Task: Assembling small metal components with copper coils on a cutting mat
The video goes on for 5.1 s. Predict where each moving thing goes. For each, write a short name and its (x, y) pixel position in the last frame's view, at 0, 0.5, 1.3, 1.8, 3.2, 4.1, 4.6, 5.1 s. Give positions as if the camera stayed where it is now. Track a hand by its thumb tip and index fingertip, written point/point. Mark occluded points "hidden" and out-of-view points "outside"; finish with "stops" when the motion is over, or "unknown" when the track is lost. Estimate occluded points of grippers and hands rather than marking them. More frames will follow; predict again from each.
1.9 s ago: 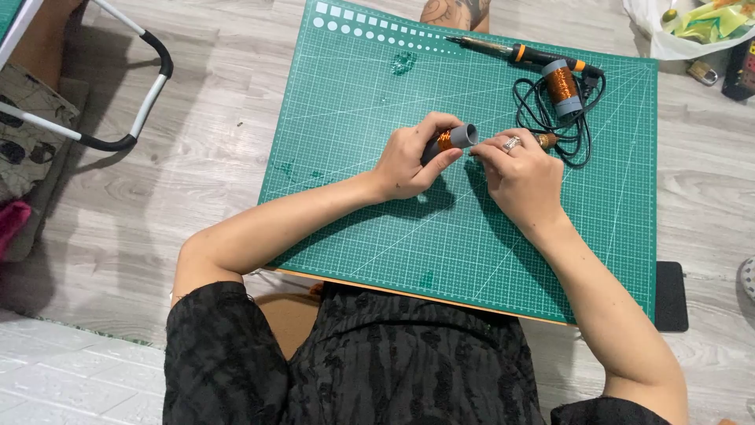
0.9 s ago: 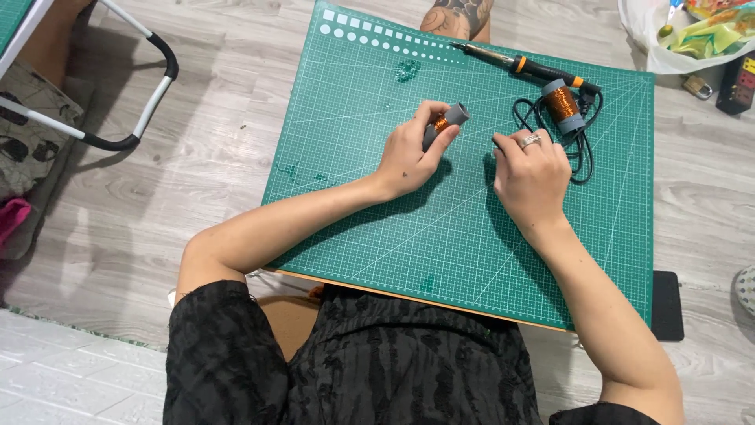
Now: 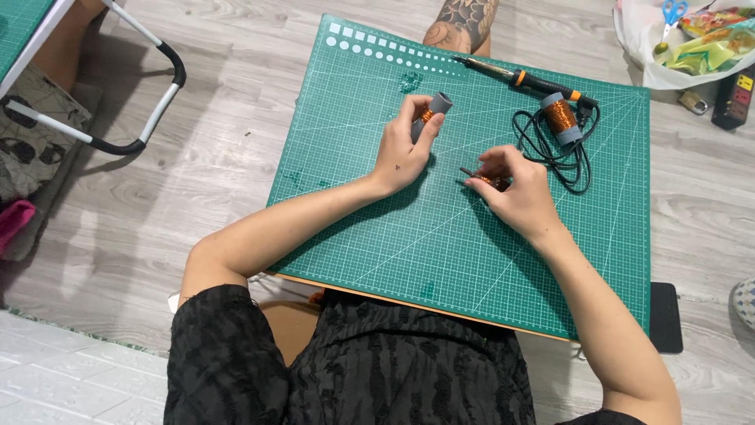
narrow gray tube with copper coil: (429, 114) (460, 155) (469, 181) (413, 105) (418, 107) (406, 79) (392, 71) (383, 66)
brown bobbin tool with brass ends: (492, 182) (487, 184) (491, 181) (494, 179) (505, 171) (507, 181) (536, 167) (535, 175)
left hand: (441, 112)/(439, 107) (476, 165)/(480, 139) (477, 192)/(492, 171) (408, 98)/(422, 98) (426, 113)/(418, 101) (414, 86)/(397, 57) (400, 74)/(378, 51) (390, 68)/(370, 48)
right hand: (471, 181)/(481, 160) (466, 183)/(476, 176) (479, 182)/(473, 162) (473, 186)/(476, 164) (491, 163)/(494, 157) (492, 182)/(490, 166) (520, 170)/(526, 147) (515, 179)/(512, 160)

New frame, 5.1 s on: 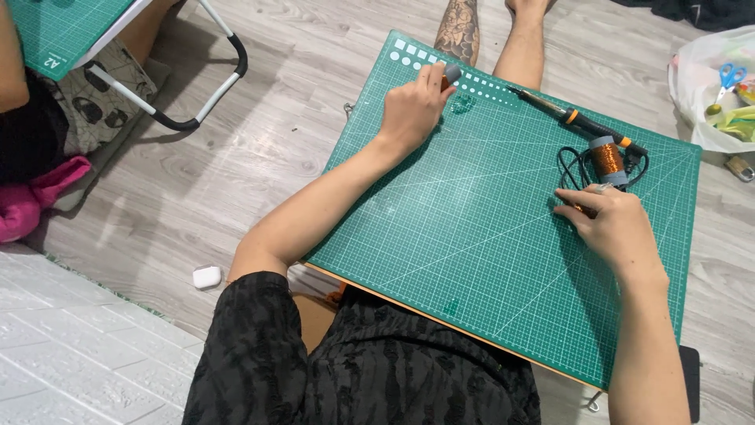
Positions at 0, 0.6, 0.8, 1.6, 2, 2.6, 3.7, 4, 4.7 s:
narrow gray tube with copper coil: (445, 80) (426, 63) (447, 81) (497, 158) (473, 123) (469, 113) (501, 171) (504, 194) (500, 213)
brown bobbin tool with brass ends: (584, 210) (582, 214) (584, 211) (615, 238) stops
left hand: (450, 83)/(435, 62) (433, 66)/(415, 48) (457, 84)/(444, 63) (509, 164)/(507, 151) (473, 116)/(477, 123) (468, 99)/(476, 112) (502, 164)/(505, 172) (503, 190)/(509, 192) (499, 224)/(517, 192)
right hand: (560, 211)/(560, 192) (561, 218)/(561, 202) (567, 211)/(573, 201) (493, 220)/(494, 193) (507, 216)/(511, 183) (551, 205)/(532, 203) (514, 206)/(494, 195) (521, 209)/(506, 203) (516, 206)/(516, 206)

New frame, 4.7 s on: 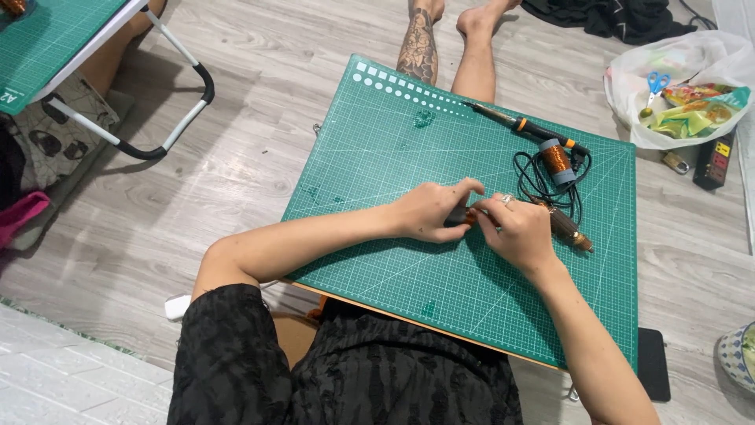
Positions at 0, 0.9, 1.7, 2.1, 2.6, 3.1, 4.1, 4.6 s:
narrow gray tube with copper coil: (466, 215) (468, 184) (477, 222) (471, 202) (469, 187) (470, 185) (472, 186) (476, 213)
left hand: (466, 226)/(479, 195) (473, 191)/(476, 168) (476, 229)/(490, 214) (470, 211)/(478, 186) (467, 196)/(470, 179) (471, 193)/(476, 170) (468, 196)/(462, 180) (473, 221)/(477, 202)
right hand: (480, 208)/(480, 208) (487, 202)/(476, 194) (499, 192)/(494, 189) (488, 201)/(485, 201) (487, 206)/(478, 200) (493, 206)/(477, 200) (490, 205)/(484, 203) (495, 202)/(489, 201)

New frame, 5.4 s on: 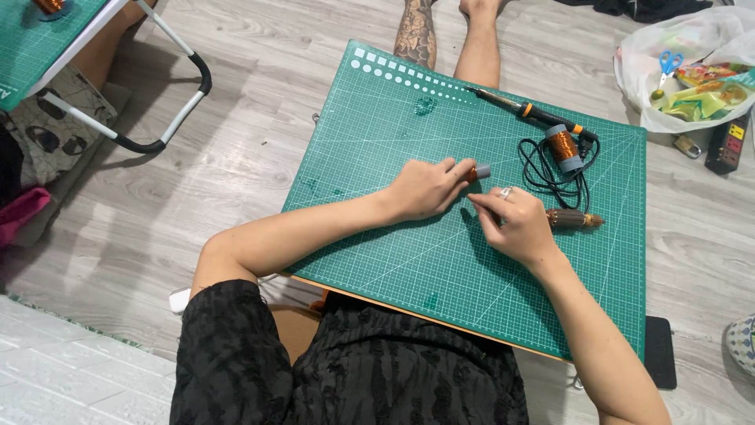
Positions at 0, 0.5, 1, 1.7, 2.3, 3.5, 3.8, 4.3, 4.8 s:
narrow gray tube with copper coil: (472, 174) (478, 213) (477, 183) (475, 184) (483, 198) (478, 188) (477, 179) (480, 180) (483, 172)
left hand: (463, 181)/(474, 160) (466, 217)/(489, 198) (470, 191)/(484, 162) (466, 192)/(469, 176) (475, 200)/(480, 188) (469, 186)/(485, 172) (461, 180)/(489, 168) (471, 187)/(489, 164) (471, 173)/(486, 160)
right hand: (478, 200)/(475, 202) (492, 195)/(488, 195) (483, 202)/(483, 203) (485, 198)/(481, 199) (496, 190)/(495, 190) (490, 188)/(483, 181) (489, 192)/(494, 190) (484, 193)/(505, 200) (487, 195)/(483, 187)

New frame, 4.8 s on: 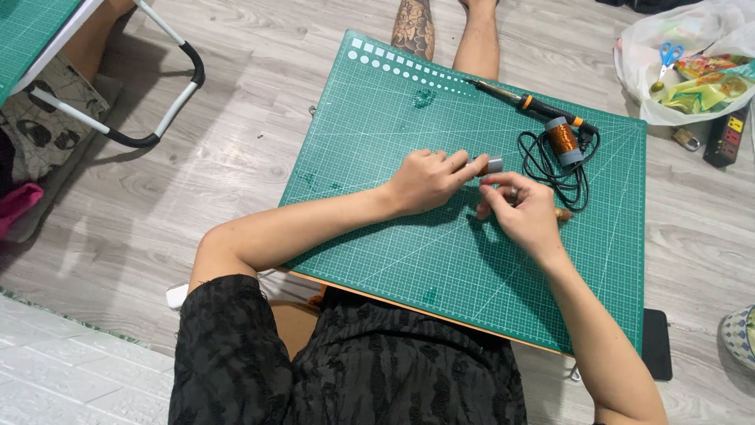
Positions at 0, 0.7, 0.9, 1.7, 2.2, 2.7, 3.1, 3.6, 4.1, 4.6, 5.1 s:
narrow gray tube with copper coil: (483, 166) (488, 212) (487, 219) (481, 193) (480, 170) (482, 192) (484, 197) (480, 187) (468, 168) (467, 167) (459, 153)
brown bobbin tool with brass ends: (559, 214) (559, 214) (559, 214) (559, 214) (559, 214) (559, 214) (559, 214) (559, 214) (506, 193) (517, 187) (520, 189)
left hand: (471, 168)/(486, 154) (475, 209)/(491, 212) (471, 214)/(492, 219) (469, 198)/(480, 183) (470, 180)/(482, 152) (474, 198)/(496, 176) (476, 204)/(493, 184) (469, 188)/(495, 174) (473, 177)/(475, 155) (474, 176)/(475, 152) (471, 162)/(468, 142)
right hand: (486, 190)/(482, 182) (502, 181)/(499, 184) (489, 187)/(489, 191) (490, 183)/(489, 187) (488, 188)/(484, 185) (493, 186)/(485, 184) (496, 182)/(495, 185) (492, 182)/(498, 189) (483, 185)/(487, 183) (484, 176)/(491, 175) (482, 180)/(487, 173)

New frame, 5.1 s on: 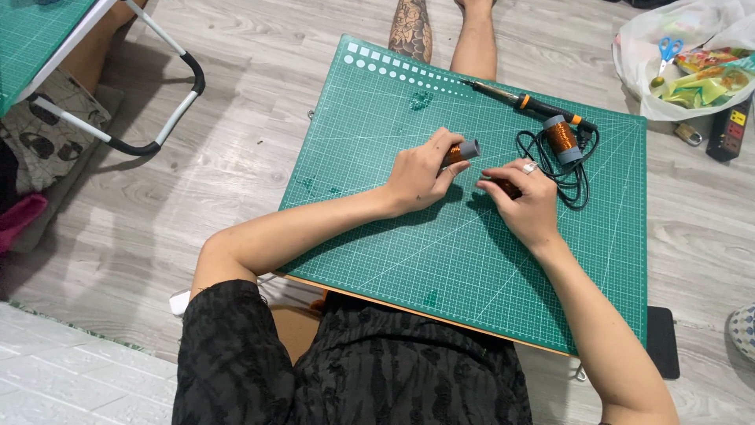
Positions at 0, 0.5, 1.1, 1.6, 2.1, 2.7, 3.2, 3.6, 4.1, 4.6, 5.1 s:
narrow gray tube with copper coil: (455, 153) (449, 143) (412, 106) (378, 79) (349, 69) (356, 71) (346, 70) (339, 68) (334, 66) (389, 79) (458, 167)
brown bobbin tool with brass ends: (508, 188) (511, 187) (515, 187) (523, 185) (549, 179) (529, 186) (531, 181) (521, 193) (536, 180) (529, 181) (550, 196)
left hand: (467, 162)/(463, 142) (460, 148)/(457, 133) (425, 101)/(424, 100) (389, 75)/(390, 74) (356, 62)/(359, 65) (363, 64)/(365, 63) (350, 63)/(354, 65) (345, 60)/(348, 64) (337, 59)/(344, 64) (393, 78)/(398, 78) (468, 178)/(472, 153)
right hand: (479, 179)/(484, 172) (481, 182)/(489, 173) (487, 184)/(490, 175) (490, 182)/(493, 176) (515, 177)/(521, 168) (507, 176)/(510, 169) (510, 174)/(515, 170) (496, 194)/(499, 188) (506, 178)/(511, 173) (510, 174)/(517, 162) (458, 213)/(469, 179)

